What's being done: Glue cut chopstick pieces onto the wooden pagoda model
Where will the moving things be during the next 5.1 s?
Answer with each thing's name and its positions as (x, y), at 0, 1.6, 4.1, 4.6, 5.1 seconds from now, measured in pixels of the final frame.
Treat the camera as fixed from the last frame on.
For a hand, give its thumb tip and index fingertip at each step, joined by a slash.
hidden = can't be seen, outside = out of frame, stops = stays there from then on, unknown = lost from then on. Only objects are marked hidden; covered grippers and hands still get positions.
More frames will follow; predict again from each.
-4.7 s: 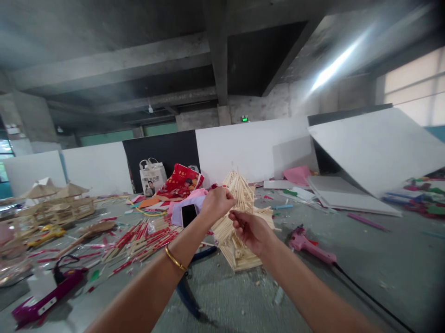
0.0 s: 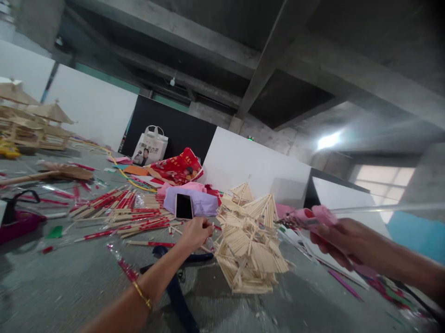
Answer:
pink hot glue gun: (316, 222) (289, 208) (287, 212) (302, 255) (312, 284)
short cut chopstick piece: (213, 228) (214, 223) (216, 225) (222, 223) (258, 205)
left hand: (212, 227)/(211, 233) (214, 226)/(213, 232) (215, 228)/(214, 234) (225, 221)/(222, 226) (262, 211)/(256, 214)
right hand: (313, 226)/(321, 250) (277, 209)/(303, 230) (277, 213)/(301, 235) unknown

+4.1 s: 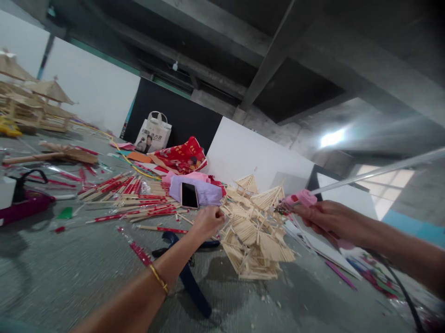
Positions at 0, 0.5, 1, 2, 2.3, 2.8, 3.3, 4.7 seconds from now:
pink hot glue gun: (306, 205) (311, 247) (314, 274) (345, 279) stops
short cut chopstick piece: (225, 215) (232, 213) (269, 197) (274, 202) (274, 203) (276, 203) stops
left hand: (224, 218)/(223, 223) (235, 211)/(231, 215) (273, 203)/(266, 206) (275, 207)/(270, 209) (275, 207)/(271, 210) (275, 208)/(270, 212) (276, 208)/(273, 210) (275, 210)/(275, 210)

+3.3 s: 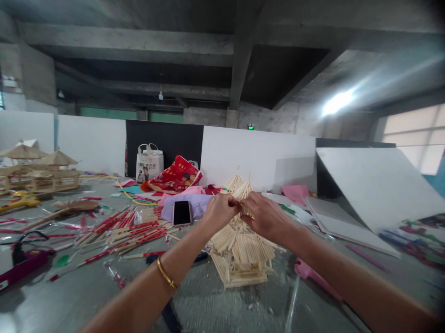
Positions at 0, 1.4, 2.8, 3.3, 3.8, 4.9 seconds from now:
right hand: (244, 216)/(240, 207) (242, 217)/(241, 208) (249, 217)/(245, 207) (246, 217)/(242, 208) (258, 219)/(254, 207) (295, 266)/(287, 247)

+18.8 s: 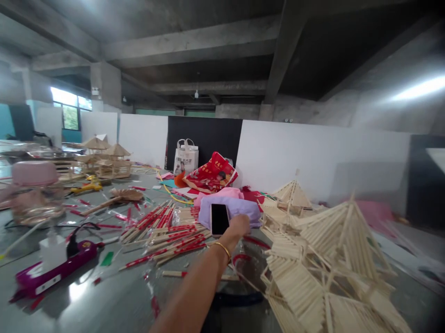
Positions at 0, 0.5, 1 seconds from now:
left hand: (255, 227)/(252, 224) (258, 223)/(255, 231) outside

